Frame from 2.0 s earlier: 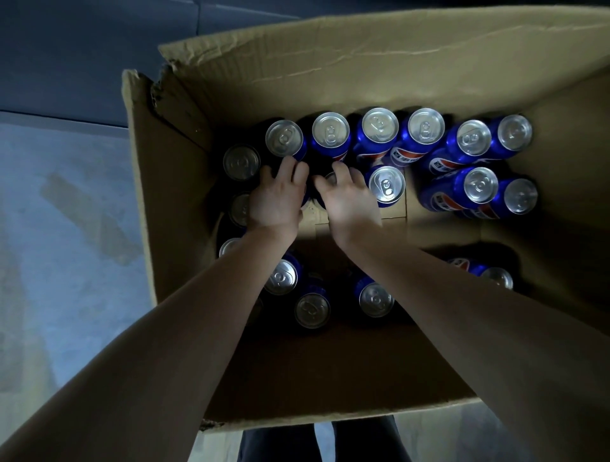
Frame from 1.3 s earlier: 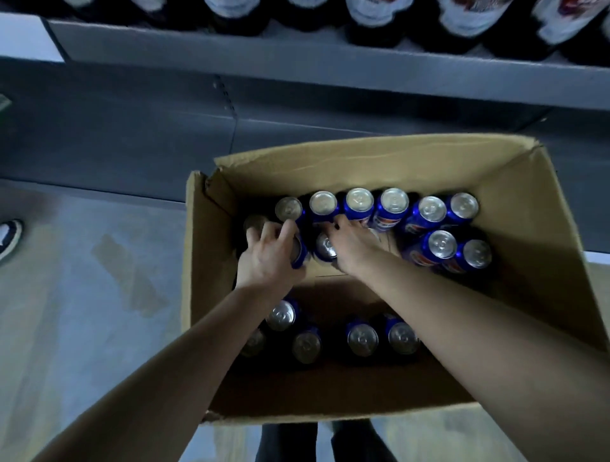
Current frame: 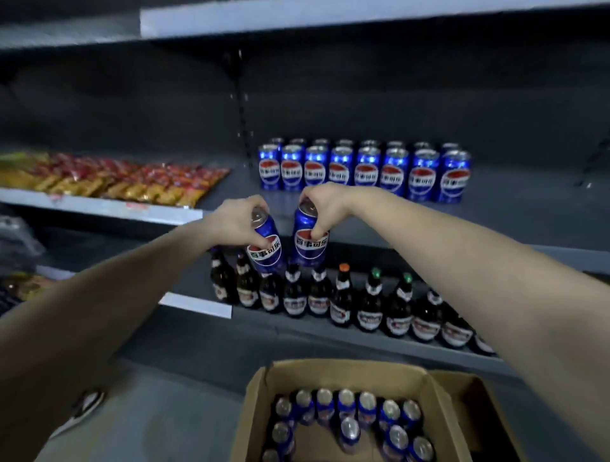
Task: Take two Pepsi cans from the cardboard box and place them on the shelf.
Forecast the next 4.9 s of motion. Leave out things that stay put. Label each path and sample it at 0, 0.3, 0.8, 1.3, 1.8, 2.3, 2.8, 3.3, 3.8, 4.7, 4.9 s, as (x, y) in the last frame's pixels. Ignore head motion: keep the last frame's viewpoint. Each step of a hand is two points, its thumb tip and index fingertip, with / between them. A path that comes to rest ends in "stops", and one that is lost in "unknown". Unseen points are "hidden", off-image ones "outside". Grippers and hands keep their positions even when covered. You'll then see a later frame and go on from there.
blue Pepsi can: (264, 242) (260, 182) (266, 191) (273, 185) (274, 180) (264, 176) stops
blue Pepsi can: (310, 233) (303, 182) (285, 186) (288, 180) stops
blue Pepsi can: (304, 406) (304, 406) (304, 406) (304, 406) (304, 406) (304, 406) (304, 406) (303, 391) (305, 401) (290, 280) (279, 214)
blue Pepsi can: (325, 406) (325, 406) (325, 406) (325, 406) (325, 406) (325, 406) (325, 406) (319, 392) (321, 402) (319, 275) (314, 211)
left hand: (268, 245)/(267, 216) (259, 177)/(265, 150) (261, 184)/(274, 164) (259, 198)/(256, 187) (264, 198)/(252, 186) (271, 228)/(270, 223) (287, 351)/(288, 349) (299, 394)/(304, 375) (304, 405)/(309, 388) (285, 292)/(299, 253) (274, 227)/(288, 185)
right hand: (312, 238)/(301, 205) (300, 181)/(293, 151) (281, 186)/(278, 164) (291, 176)/(285, 153) (289, 177)/(288, 154) (291, 229)/(291, 218) (332, 349)/(331, 340) (320, 396)/(317, 377) (321, 406)/(318, 387) (324, 277)/(307, 247) (314, 216)/(299, 180)

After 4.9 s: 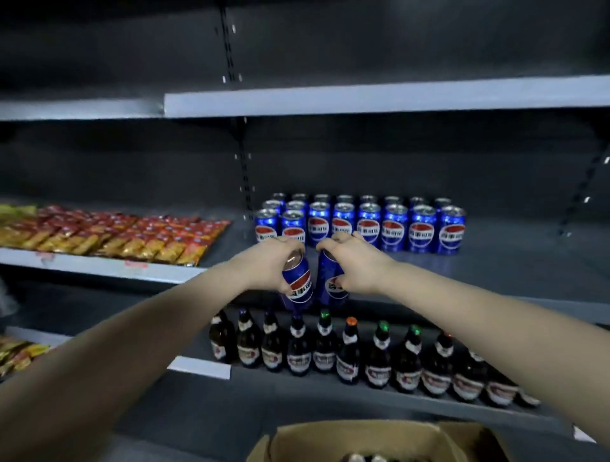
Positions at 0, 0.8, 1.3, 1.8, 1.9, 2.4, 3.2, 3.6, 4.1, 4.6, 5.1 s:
blue Pepsi can: (296, 280) (320, 243) (322, 241) (315, 230) stops
blue Pepsi can: (333, 277) (343, 241) (344, 238) stops
blue Pepsi can: outside outside outside outside outside outside outside outside (391, 348) (377, 250) (372, 244)
blue Pepsi can: outside outside outside outside outside outside outside outside (431, 325) (424, 247) (401, 245)
left hand: (292, 293)/(303, 249) (311, 238)/(330, 216) (308, 233)/(330, 201) (338, 286)/(342, 268) (347, 317)/(350, 300) outside/(361, 445) outside outside (392, 362)/(393, 316) (376, 252)/(387, 225) (367, 243)/(381, 219)
right hand: (332, 281)/(315, 245) (340, 239)/(339, 217) (347, 234)/(339, 205) (377, 284)/(371, 266) (391, 315)/(383, 296) (403, 459)/(404, 445) outside outside (437, 338)/(415, 295) (425, 249)/(407, 221) (403, 245)/(393, 223)

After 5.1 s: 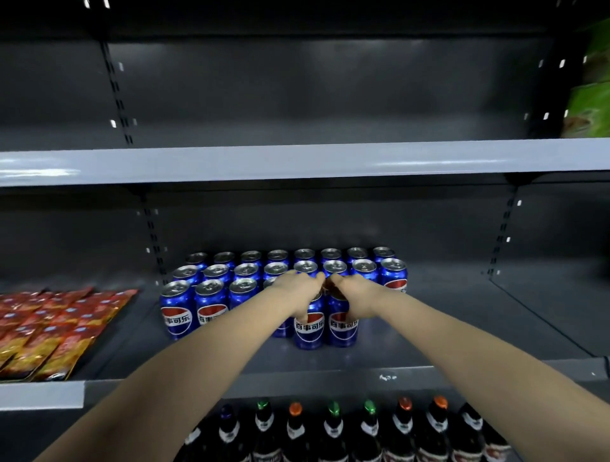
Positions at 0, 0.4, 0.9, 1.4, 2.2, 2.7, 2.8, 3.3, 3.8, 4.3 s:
blue Pepsi can: (309, 320) (309, 310) (309, 308) (303, 293) stops
blue Pepsi can: hidden hidden hidden hidden hidden outside outside outside outside (412, 440)
left hand: (304, 319)/(317, 284) (298, 300)/(317, 272) (300, 308)/(320, 264) (272, 354)/(264, 300) outside outside outside outside outside outside/(329, 418)
right hand: (345, 316)/(332, 287) (356, 294)/(332, 277) (350, 311)/(332, 269) (288, 351)/(274, 300) outside outside outside outside outside (421, 436)/(384, 399)

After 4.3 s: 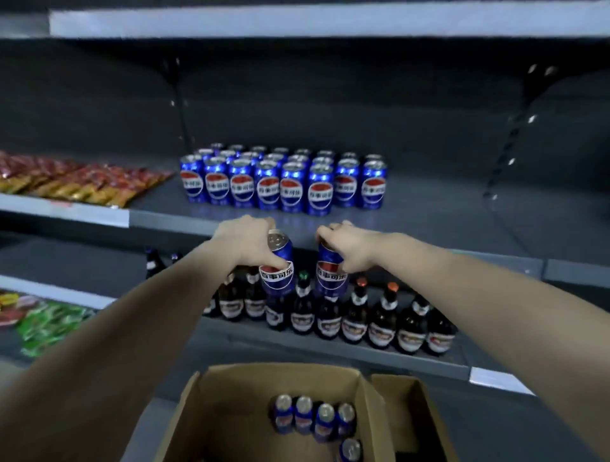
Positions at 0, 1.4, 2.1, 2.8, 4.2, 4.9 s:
blue Pepsi can: (277, 264) (346, 193) stops
blue Pepsi can: (332, 266) (373, 197) (373, 193) stops
left hand: (289, 263)/(272, 238) (353, 192)/(357, 168) (350, 201)/(351, 155) (332, 235)/(331, 215) (297, 418)/(307, 390) (302, 419)/(311, 399)
right hand: (340, 266)/(321, 241) (378, 188)/(366, 170) (382, 198)/(370, 162) (364, 230)/(360, 224) (329, 426)/(324, 395) (321, 422)/(322, 404)

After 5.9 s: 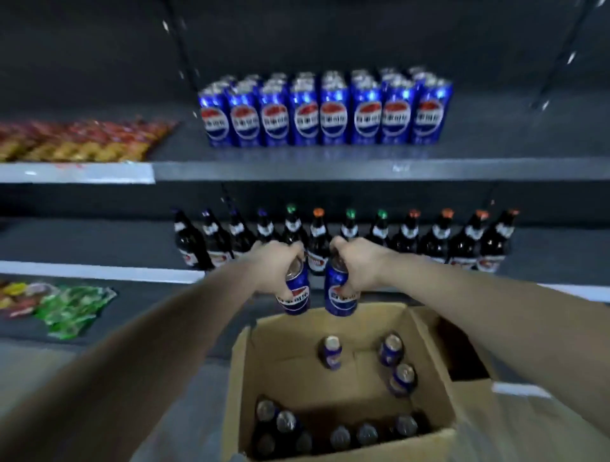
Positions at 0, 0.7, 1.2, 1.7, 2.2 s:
blue Pepsi can: (294, 286) (140, 60) (165, 95) (165, 98) (155, 87)
blue Pepsi can: (341, 285) (222, 96) (220, 118) (222, 122) (219, 114)
left hand: (291, 299)/(299, 257) (183, 108)/(201, 74) (195, 126)/(216, 105) (193, 127)/(218, 102) (194, 125)/(202, 87)
right hand: (337, 298)/(335, 254) (220, 107)/(235, 68) (216, 127)/(227, 102) (218, 129)/(226, 95) (241, 143)/(249, 101)

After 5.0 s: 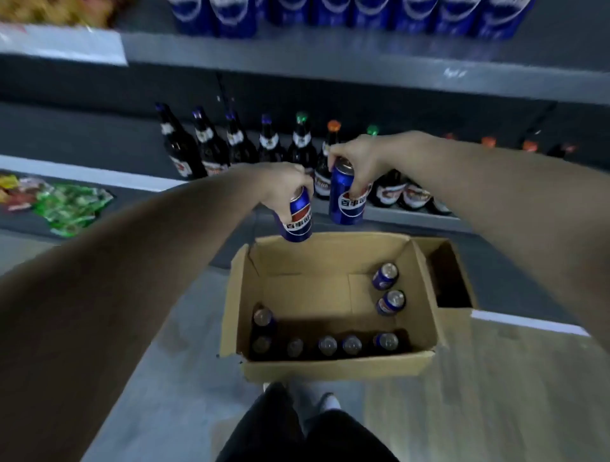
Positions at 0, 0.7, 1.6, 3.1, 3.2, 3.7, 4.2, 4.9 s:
blue Pepsi can: (295, 213) outside outside hidden hidden hidden hidden hidden
blue Pepsi can: (348, 191) outside outside hidden hidden hidden hidden hidden
blue Pepsi can: (385, 276) (385, 276) (385, 276) (385, 276) (385, 276) (389, 274) (387, 274) (358, 291)
left hand: (284, 223)/(306, 196) outside outside (353, 288)/(365, 270) (363, 283)/(377, 266) (383, 282)/(395, 268) (383, 278)/(395, 265) (350, 295)/(368, 284)
right hand: (353, 202)/(334, 174) outside outside (395, 292)/(400, 275) (395, 292)/(399, 275) (388, 297)/(393, 287) (385, 303)/(396, 288) unknown

